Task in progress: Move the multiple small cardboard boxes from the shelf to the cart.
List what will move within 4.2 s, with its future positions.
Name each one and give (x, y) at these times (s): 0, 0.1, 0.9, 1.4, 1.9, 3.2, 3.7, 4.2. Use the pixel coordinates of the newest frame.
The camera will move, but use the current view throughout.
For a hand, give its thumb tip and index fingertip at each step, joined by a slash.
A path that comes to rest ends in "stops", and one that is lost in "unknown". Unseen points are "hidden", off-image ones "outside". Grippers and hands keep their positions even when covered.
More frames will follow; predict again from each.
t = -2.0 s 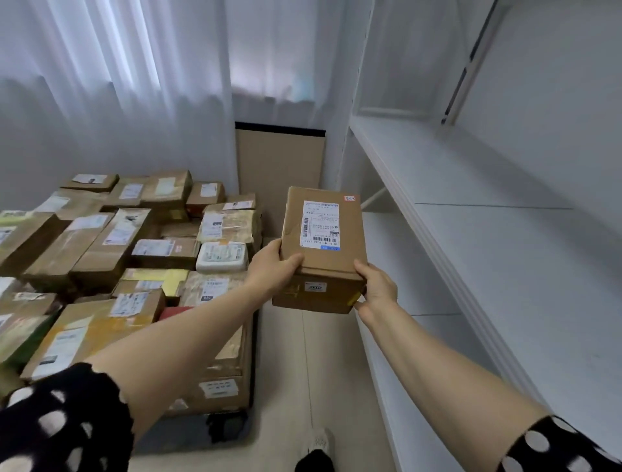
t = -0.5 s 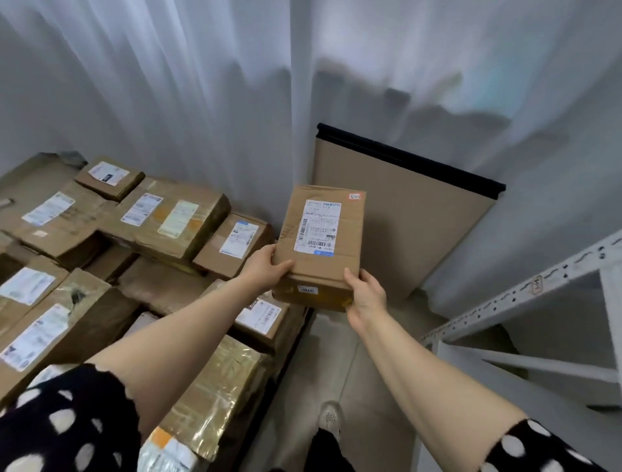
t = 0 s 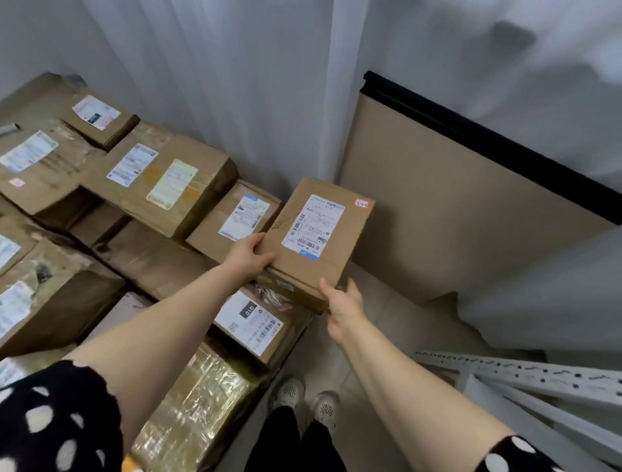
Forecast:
small cardboard box with blue-and-white label: (316, 238) (308, 238) (286, 250) (288, 251) (286, 250) (276, 264) stops
left hand: (276, 250)/(267, 233) (267, 252)/(260, 235) (259, 270)/(245, 256) (260, 270)/(243, 255) (259, 265)/(244, 243) outside outside unknown
right hand: (319, 281)/(340, 276) (306, 283)/(330, 273) (277, 293)/(312, 265) (276, 296)/(312, 268) (282, 292)/(312, 277) outside unknown

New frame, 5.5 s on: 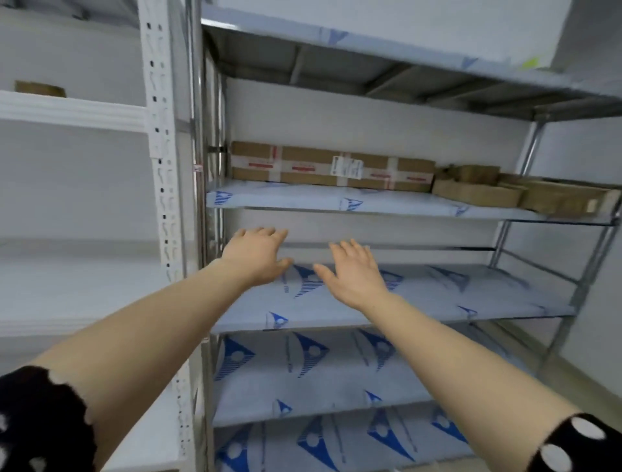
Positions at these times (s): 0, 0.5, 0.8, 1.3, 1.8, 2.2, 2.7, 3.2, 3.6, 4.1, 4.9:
long cardboard box with black printed stripe: (573, 198) (573, 198) (573, 198) (573, 198) (573, 198) (570, 194) (595, 199) (601, 203) (603, 206) outside (543, 214)
left hand: (294, 256)/(287, 223) (462, 218)/(455, 191) (501, 205)/(498, 180) (537, 195)/(536, 174) (575, 198)/(567, 178) (568, 201)/(557, 187) (588, 188)/(570, 183) (583, 180)/(568, 185) (569, 183)/(558, 186) (601, 163)/(583, 166) (557, 206)/(542, 204)
right hand: (317, 262)/(333, 240) (484, 234)/(496, 218) (519, 221)/(533, 208) (562, 204)/(573, 197) (583, 195)/(608, 180) (571, 194)/(589, 183) (607, 200)/outside outside outside outside (559, 194)/(558, 200)

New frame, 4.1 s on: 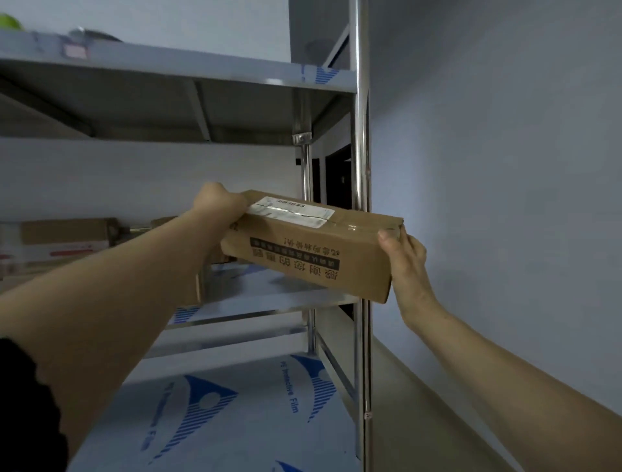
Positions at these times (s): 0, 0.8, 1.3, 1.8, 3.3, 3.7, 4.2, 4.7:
right hand: (380, 227)/(382, 217) outside unknown

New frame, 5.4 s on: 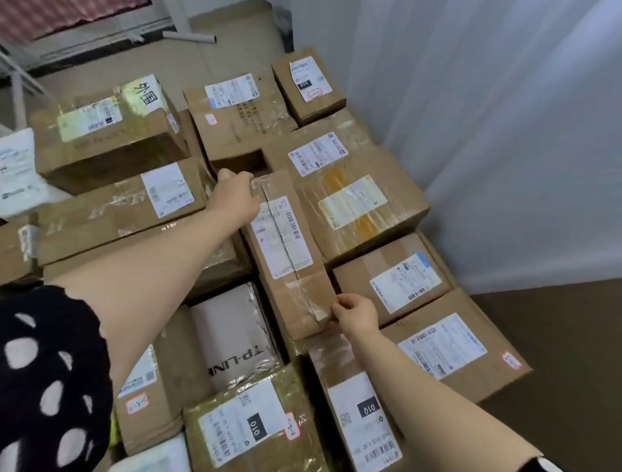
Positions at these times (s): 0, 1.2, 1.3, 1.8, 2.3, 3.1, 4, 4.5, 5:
long cardboard box with black printed stripe: (289, 253) (293, 268) (296, 269) (298, 275) (290, 278) (290, 278) (290, 278) (290, 278) hidden
left hand: (257, 192)/(249, 174) (288, 249)/(262, 207) (288, 250)/(263, 209) (284, 273)/(275, 224) (253, 369)/(273, 288) outside unknown
right hand: (332, 308)/(330, 300) (327, 319)/(332, 291) (325, 322)/(327, 298) (315, 334)/(321, 318) (324, 450)/(356, 415) unknown

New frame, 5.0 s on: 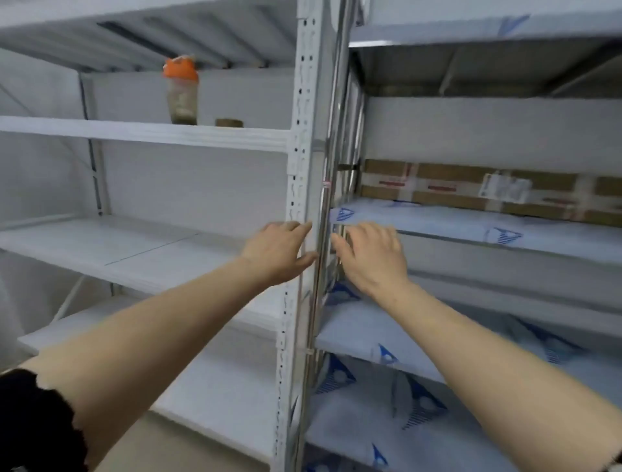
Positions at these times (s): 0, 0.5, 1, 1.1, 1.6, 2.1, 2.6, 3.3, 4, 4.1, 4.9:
small tape-wrapped box with red sticker: hidden outside outside outside outside outside outside (620, 283) (197, 388) (163, 388) outside
left hand: (319, 249)/(312, 216) outside outside outside outside outside outside (574, 257)/(571, 265) (133, 400)/(124, 399) (93, 404)/(87, 405) outside
right hand: (334, 232)/(346, 237) outside outside outside outside outside outside outside/(621, 251) (245, 356)/(237, 327) (211, 356)/(201, 332) (20, 349)/(13, 331)

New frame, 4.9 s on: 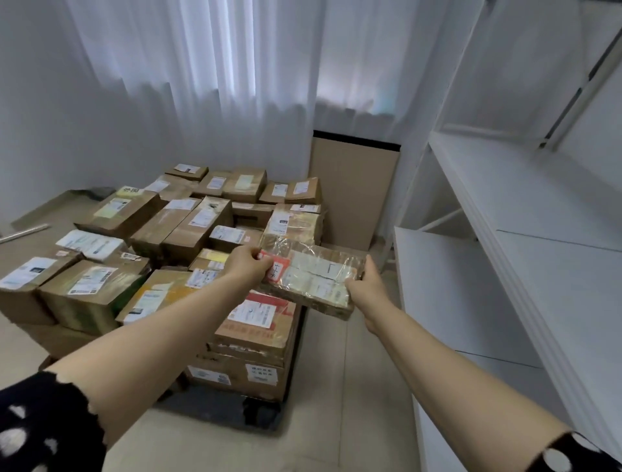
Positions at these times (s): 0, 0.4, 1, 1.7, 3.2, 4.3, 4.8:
small tape-wrapped box with red sticker: (309, 276) (310, 219) (293, 187) (252, 194) (198, 185) (221, 176) (254, 187)
left hand: (273, 256)/(267, 253) (283, 208)/(279, 208) (270, 182)/(261, 185) (232, 192)/(224, 191) (209, 195)/(201, 197) (219, 180)/(215, 185) (256, 189)/(253, 194)
right hand: (346, 285)/(358, 257) (337, 219)/(345, 207) (311, 182)/(311, 180) (262, 190)/(263, 190) (212, 188)/(212, 191) (237, 181)/(239, 186) (269, 192)/(267, 195)

